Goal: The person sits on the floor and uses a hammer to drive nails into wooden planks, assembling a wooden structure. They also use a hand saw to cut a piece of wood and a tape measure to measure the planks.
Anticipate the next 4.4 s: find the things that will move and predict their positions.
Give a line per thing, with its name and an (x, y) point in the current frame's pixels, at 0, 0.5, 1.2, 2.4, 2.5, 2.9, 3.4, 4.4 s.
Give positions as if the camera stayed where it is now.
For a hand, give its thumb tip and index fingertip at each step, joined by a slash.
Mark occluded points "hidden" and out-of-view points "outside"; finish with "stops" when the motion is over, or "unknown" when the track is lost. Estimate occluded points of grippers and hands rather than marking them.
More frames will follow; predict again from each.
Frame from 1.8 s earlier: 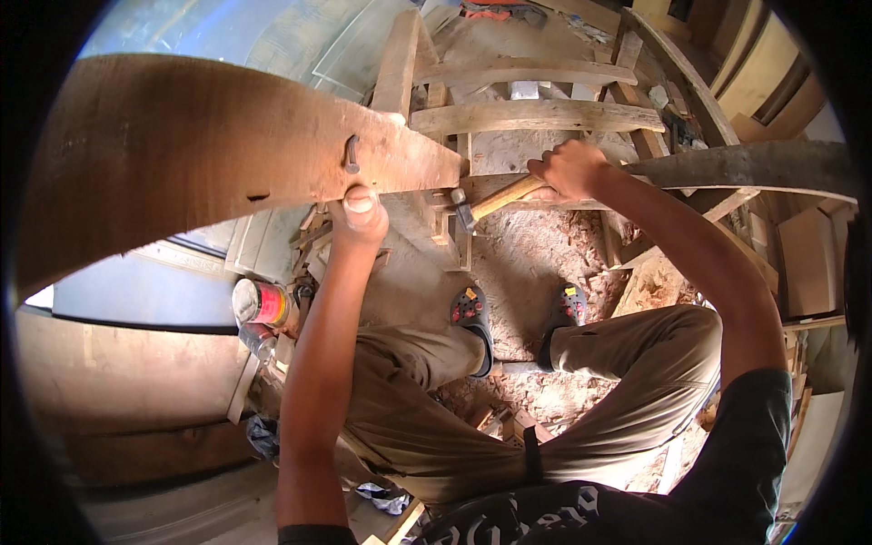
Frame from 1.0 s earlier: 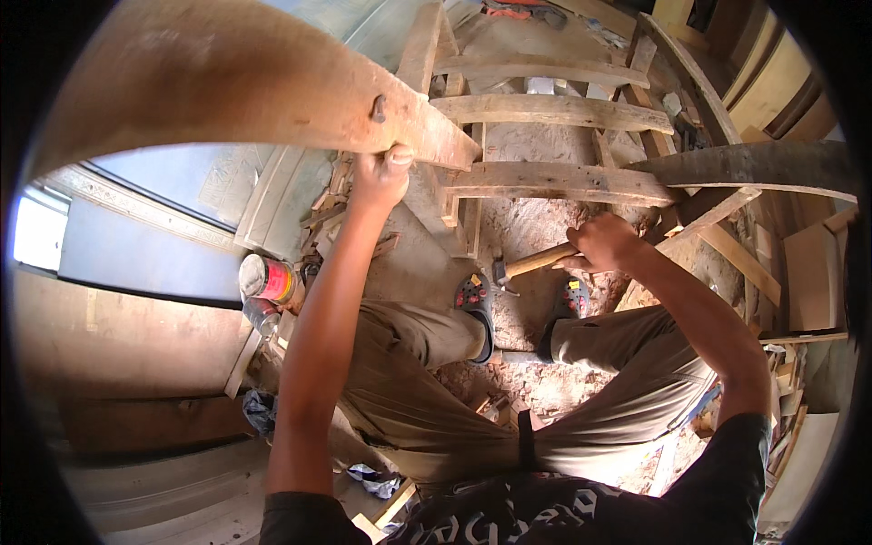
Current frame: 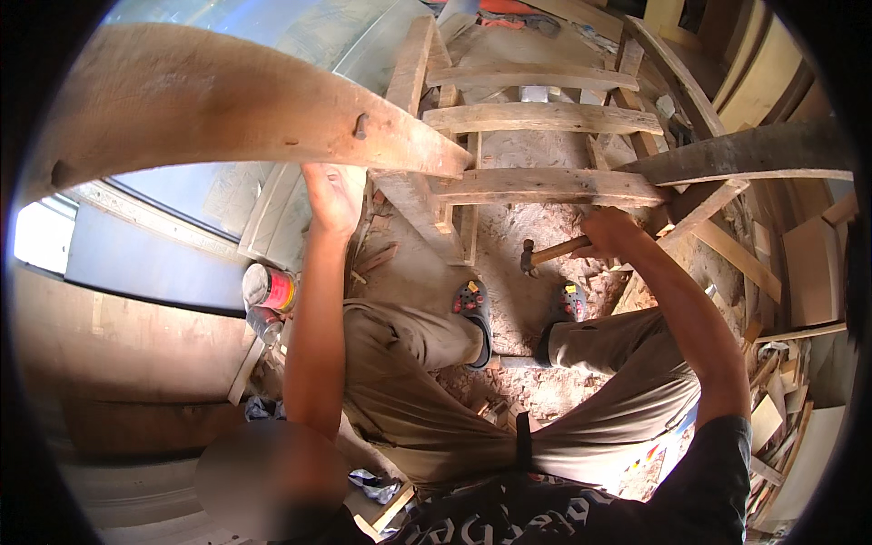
claw hammer with wooden handle: (559, 249) (565, 249) (557, 255) (375, 383) (390, 377) (387, 368) (394, 366) (402, 341)
left hand: (292, 151)/(324, 98) (413, 171)/(360, 103) (389, 150)/(356, 125) (425, 401)/(421, 402) (431, 402)/(425, 400) (438, 394)/(431, 388) (430, 394)/(426, 392) (344, 346)/(346, 331)
right hand: (578, 260)/(596, 239) (582, 257)/(599, 239) (574, 263)/(593, 239) (380, 382)/(378, 389) (394, 381)/(393, 387) (392, 372)/(386, 381) (394, 369)/(393, 375) (388, 355)/(401, 360)

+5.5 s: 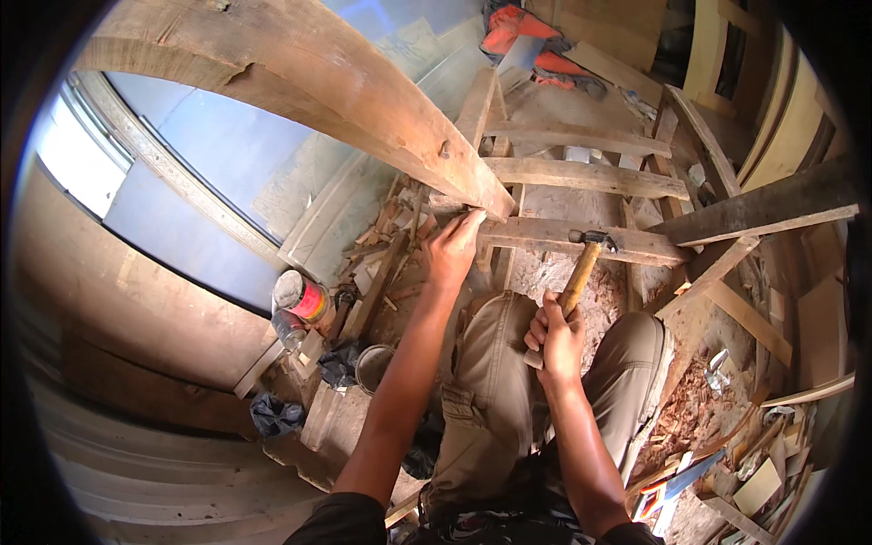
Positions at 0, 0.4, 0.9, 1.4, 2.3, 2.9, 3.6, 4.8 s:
metal nail: (467, 214) (469, 210) (483, 212) (488, 213) (476, 205) (468, 209) (460, 209) (477, 205)
left hand: (474, 221)/(479, 209) (478, 212)/(473, 204) (487, 208)/(478, 203) (492, 208)/(487, 206) (489, 206)/(467, 215) (472, 208)/(463, 205) (462, 208)/(459, 211) (471, 209)/(473, 204)

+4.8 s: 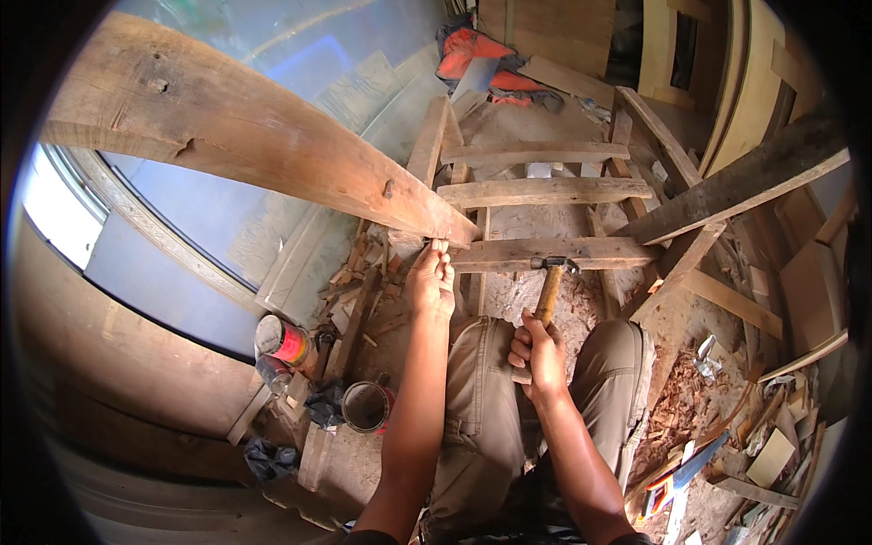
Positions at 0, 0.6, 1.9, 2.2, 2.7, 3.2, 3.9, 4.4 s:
claw hammer with wooden handle: (546, 302) (544, 304) (534, 278) (519, 285) (502, 285) (508, 285) stops
metal nail: (439, 240) (471, 232) (463, 226) stops
left hand: (433, 245)/(435, 239) (465, 232)/(467, 232) (459, 228)/(460, 227) stops
right hand: (528, 315)/(530, 323) (529, 311)/(532, 323) (529, 303)/(513, 317) (520, 309)/(500, 325) (501, 312)/(490, 329) (508, 309)/(490, 324) (511, 308)/(493, 323) (504, 313)/(486, 328)

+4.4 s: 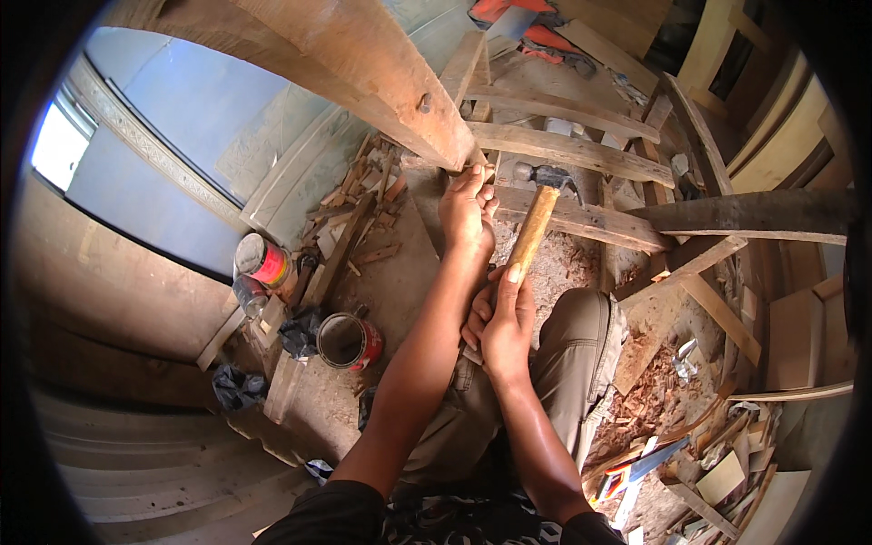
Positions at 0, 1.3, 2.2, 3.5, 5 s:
claw hammer with wooden handle: (527, 243) (560, 237) (510, 240) (507, 252) (513, 243)
left hand: (478, 166)/(478, 167) (475, 164)/(475, 164) (467, 165)/(470, 165) (433, 135)/(426, 105) (432, 125)/(430, 96)
right hand: (517, 268)/(493, 280) (544, 258)/(523, 271) (502, 260)/(491, 275) (491, 279)/(473, 279) (496, 269)/(482, 282)

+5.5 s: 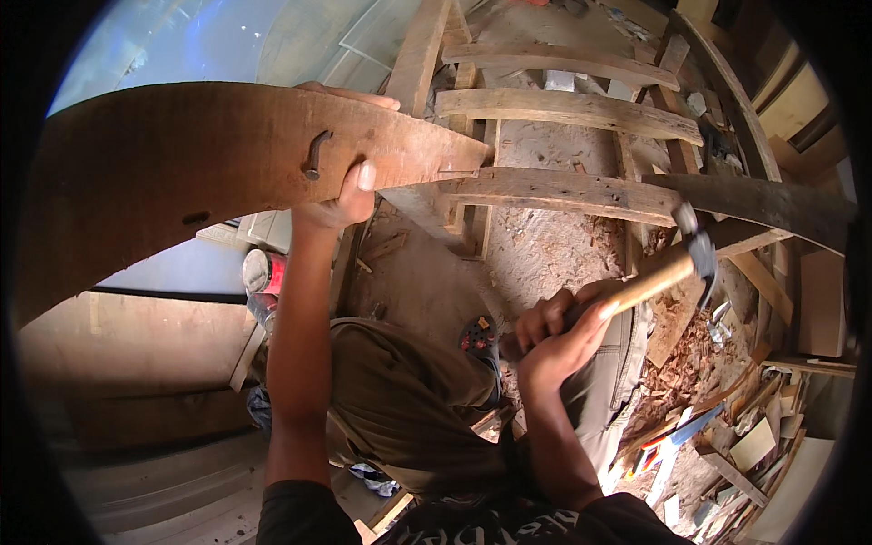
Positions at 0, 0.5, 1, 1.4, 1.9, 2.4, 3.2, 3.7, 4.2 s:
claw hammer with wooden handle: (634, 292) (509, 260) (507, 252) (512, 258) (515, 263) (507, 247) (526, 258) (524, 297) (538, 297)
left hand: (378, 152)/(372, 110) (367, 155)/(367, 103) (374, 149)/(373, 107) (383, 137)/(362, 110) (376, 119)/(354, 83) (377, 133)/(359, 103) (387, 142)/(362, 89) (403, 121)/(376, 81) (401, 121)/(373, 81)
right hand: (608, 305)/(579, 301) (494, 297)/(477, 303) (497, 287)/(479, 299) (497, 290)/(484, 303) (505, 293)/(487, 280) (501, 286)/(479, 278) (526, 282)/(488, 284) (524, 302)/(490, 305) (532, 309)/(502, 303)

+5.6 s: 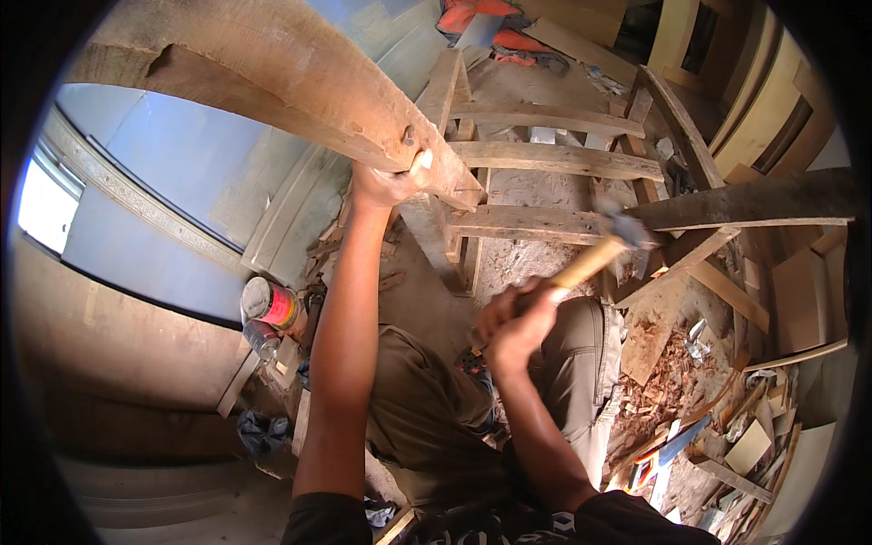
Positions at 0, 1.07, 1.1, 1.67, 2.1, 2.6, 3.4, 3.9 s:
claw hammer with wooden handle: (572, 272) (575, 271) (587, 261) (608, 407) (601, 424) (608, 437) hidden hidden
left hand: (414, 154)/(398, 117) (397, 183)/(365, 152) (400, 186)/(367, 154) (508, 319)/(503, 314) (573, 334)/(570, 326) (654, 308)/(652, 304) (688, 369)/(688, 363) (690, 368)/(689, 360)
right hand: (561, 293)/(522, 289) (571, 276)/(540, 289) (579, 271)/(547, 285) (599, 419)/(599, 425) (587, 431)/(594, 435) (652, 408)/(651, 412) (688, 475)/(679, 470) (670, 459)/(659, 460)

